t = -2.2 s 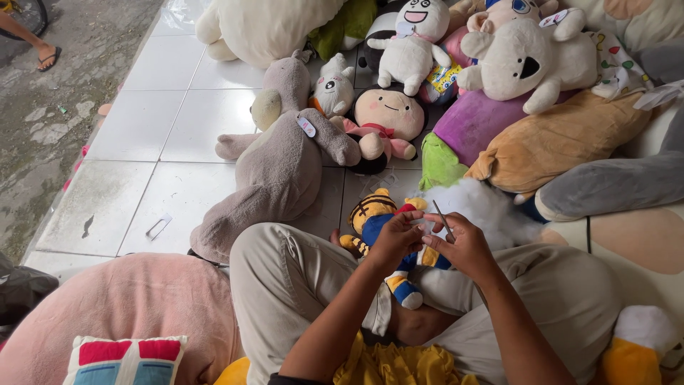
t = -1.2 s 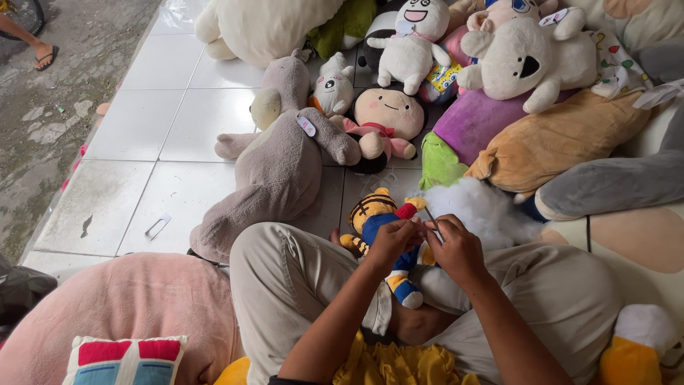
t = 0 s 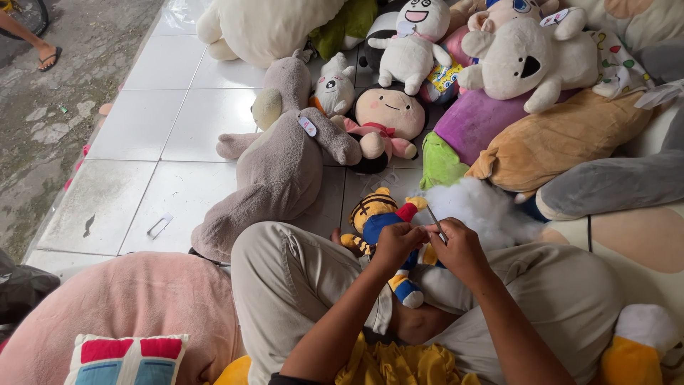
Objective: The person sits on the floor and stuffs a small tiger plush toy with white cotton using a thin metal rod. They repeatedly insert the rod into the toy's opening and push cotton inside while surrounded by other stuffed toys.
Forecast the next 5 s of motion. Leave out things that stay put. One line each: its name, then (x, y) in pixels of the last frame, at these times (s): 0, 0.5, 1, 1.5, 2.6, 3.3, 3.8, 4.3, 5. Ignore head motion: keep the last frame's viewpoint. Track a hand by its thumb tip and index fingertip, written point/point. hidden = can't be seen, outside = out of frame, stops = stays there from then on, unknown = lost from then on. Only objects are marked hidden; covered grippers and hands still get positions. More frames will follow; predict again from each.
small tiger plush toy in blue outfit: (379, 233) (379, 233) (379, 233) (379, 233) (396, 241) (397, 254) (397, 253) (398, 257) (399, 234)
thin metal rod: (442, 235) (446, 235) (465, 256) (442, 234) (434, 236) (405, 243) (412, 243) (409, 245) (462, 220)
left hand: (423, 228)/(427, 234) (430, 225)/(431, 233) (434, 242)/(435, 248) (429, 229)/(427, 237) (395, 231)/(395, 231) (399, 230)/(401, 231) (399, 236)/(401, 235) (401, 238)/(403, 238) (391, 214)/(393, 212)
right hand: (431, 233)/(429, 229) (431, 232)/(428, 229) (429, 240)/(426, 234) (432, 234)/(430, 232) (426, 240)/(422, 238) (411, 248)/(408, 242) (413, 251)/(412, 241) (410, 248)/(411, 240) (468, 208)/(453, 218)

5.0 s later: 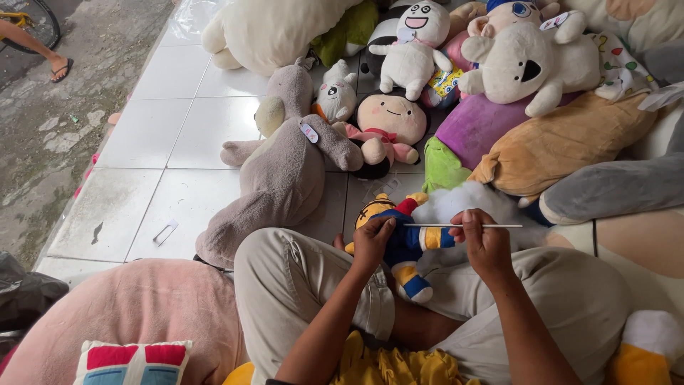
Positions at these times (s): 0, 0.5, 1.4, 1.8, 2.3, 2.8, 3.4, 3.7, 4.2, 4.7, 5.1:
small tiger plush toy in blue outfit: (400, 240) (400, 251) (412, 253) (392, 243) (392, 243) (392, 243) (392, 243) (392, 243) (392, 243) (411, 262) (406, 244)
thin metal rod: (462, 226) (439, 240) (475, 216) (482, 218) (489, 236) (469, 228) (460, 228) (452, 228) (457, 230) (455, 225) (448, 226)
left hand: (392, 220)/(394, 218) (396, 228)/(399, 224) (409, 240)/(406, 233) (465, 237)/(470, 218) (458, 236)/(460, 227) (457, 241)/(458, 228) (437, 233)/(438, 239) (433, 229)/(437, 243) (434, 234)/(436, 243) (431, 237)/(424, 232) (406, 222)/(404, 226)
right hand: (468, 213)/(454, 223) (415, 233)/(409, 240) (467, 231)/(477, 223) (474, 222)/(472, 228) (462, 225)/(460, 224) (448, 235)/(455, 213) (438, 237)/(435, 226) (440, 235)/(438, 233) (438, 236)/(436, 233) (443, 230)/(441, 231) (437, 234)/(434, 232)

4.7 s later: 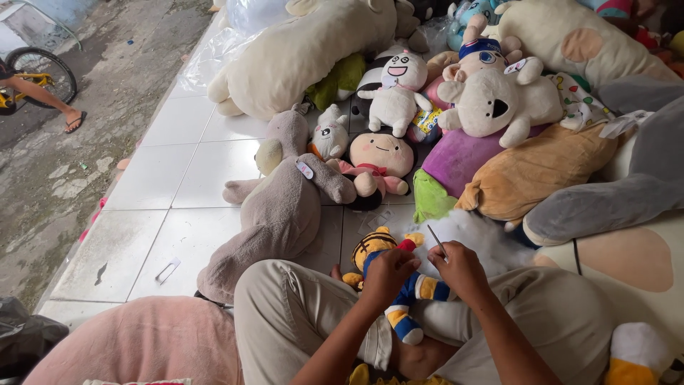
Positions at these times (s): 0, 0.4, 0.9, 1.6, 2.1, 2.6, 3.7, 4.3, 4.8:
small tiger plush toy in blue outfit: (402, 287) (398, 271) (400, 283) (406, 285) (402, 289) (405, 284) (401, 277) (398, 255) (398, 255)
thin metal rod: (444, 250) (437, 252) (409, 256) (411, 273) (404, 275) (411, 274) (463, 228) (477, 234) (486, 235)
left hand: (420, 262)/(414, 258) (397, 249)/(396, 254) (402, 257)/(402, 260) (406, 273)/(406, 266) (398, 276)/(399, 267) (397, 270)/(400, 264) (398, 267)/(399, 265) (423, 251)/(425, 237) (450, 247)/(450, 243)
right hand: (433, 255)/(431, 257) (427, 260)/(424, 258) (411, 264)/(408, 264) (412, 282)/(418, 286) (412, 291)/(414, 290) (419, 287)/(409, 270) (464, 239)/(462, 236) (463, 247)/(471, 233) (473, 241)/(470, 238)

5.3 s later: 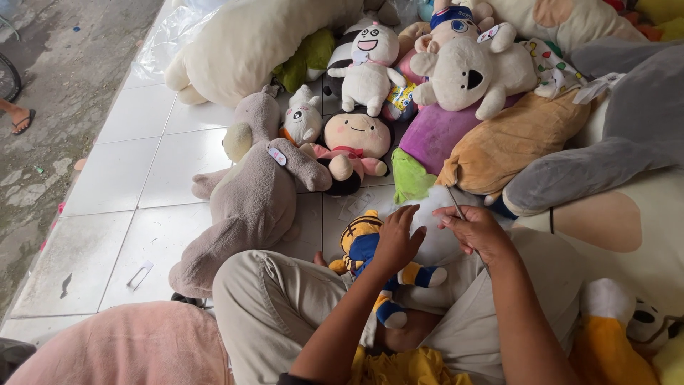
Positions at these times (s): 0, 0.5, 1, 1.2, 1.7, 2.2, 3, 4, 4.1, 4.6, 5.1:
thin metal rod: (463, 216) (448, 223) (449, 220) (444, 220) (445, 229) (436, 222) (458, 213) (417, 244) (416, 244) (443, 230) (416, 243)
small tuft of white cotton: (427, 224) (417, 228) (420, 226) (422, 226) (410, 225) (410, 227) (403, 234) (399, 237) (399, 235) (407, 232) (402, 236)
left hand: (423, 228)/(417, 205) (422, 230)/(421, 228) (422, 225)/(423, 223) (425, 225)/(424, 224) (415, 226)/(416, 225) (413, 227)/(412, 227) (402, 233)/(406, 234) (400, 234)/(408, 240) (398, 231)/(407, 238) (405, 236)/(408, 239) (401, 236)/(409, 241)
right hand: (444, 220)/(439, 213) (428, 231)/(428, 225) (436, 224)/(431, 217) (424, 227)/(426, 204) (416, 233)/(416, 219) (420, 230)/(418, 225) (452, 218)/(448, 208) (404, 244)/(405, 235) (406, 242)/(406, 236) (416, 234)/(412, 220) (409, 240)/(410, 237)

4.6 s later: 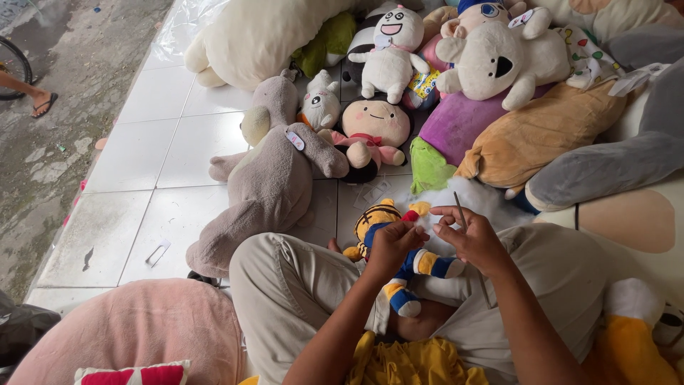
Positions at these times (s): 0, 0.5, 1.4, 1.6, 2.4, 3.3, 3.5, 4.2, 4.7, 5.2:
thin metal rod: (464, 222) (434, 235) (448, 224) (438, 232) (449, 230) (432, 235) (446, 231) (448, 228) (434, 239) (449, 229)
left hand: (423, 227)/(426, 230) (418, 228)/(426, 233) (424, 230)/(428, 234) (422, 228)/(429, 234) (426, 239)/(430, 245) (424, 228)/(426, 231) (422, 232)/(426, 235) (426, 235)/(430, 240) (418, 227)/(422, 234) (427, 235)/(428, 240)
right hand: (436, 225)/(432, 211) (427, 232)/(428, 228) (428, 229)/(428, 224) (427, 233)/(430, 225) (428, 232)/(418, 224) (421, 236)/(425, 229) (428, 237)/(424, 233) (428, 234)/(427, 232) (422, 238)/(423, 234) (430, 235)/(424, 221)

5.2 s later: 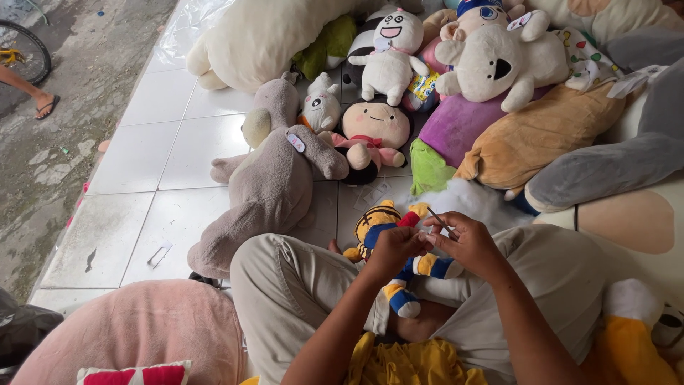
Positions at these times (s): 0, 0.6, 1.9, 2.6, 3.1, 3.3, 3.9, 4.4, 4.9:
thin metal rod: (449, 230) (435, 227) (426, 258) (451, 219) (431, 229) (418, 230) (422, 226) (419, 227) (424, 223)
left hand: (427, 236)/(428, 241) (409, 226)/(406, 232) (392, 234)/(396, 242) (390, 226)/(393, 235) (391, 225)/(394, 233) (396, 224)/(400, 230) (390, 224)/(394, 227) (394, 227)/(397, 232) (393, 231)/(397, 237)
right hand: (429, 236)/(423, 222) (425, 233)/(425, 231) (404, 255)/(414, 261) (461, 207)/(447, 221) (427, 224)/(421, 233) (409, 227)/(406, 231) stops

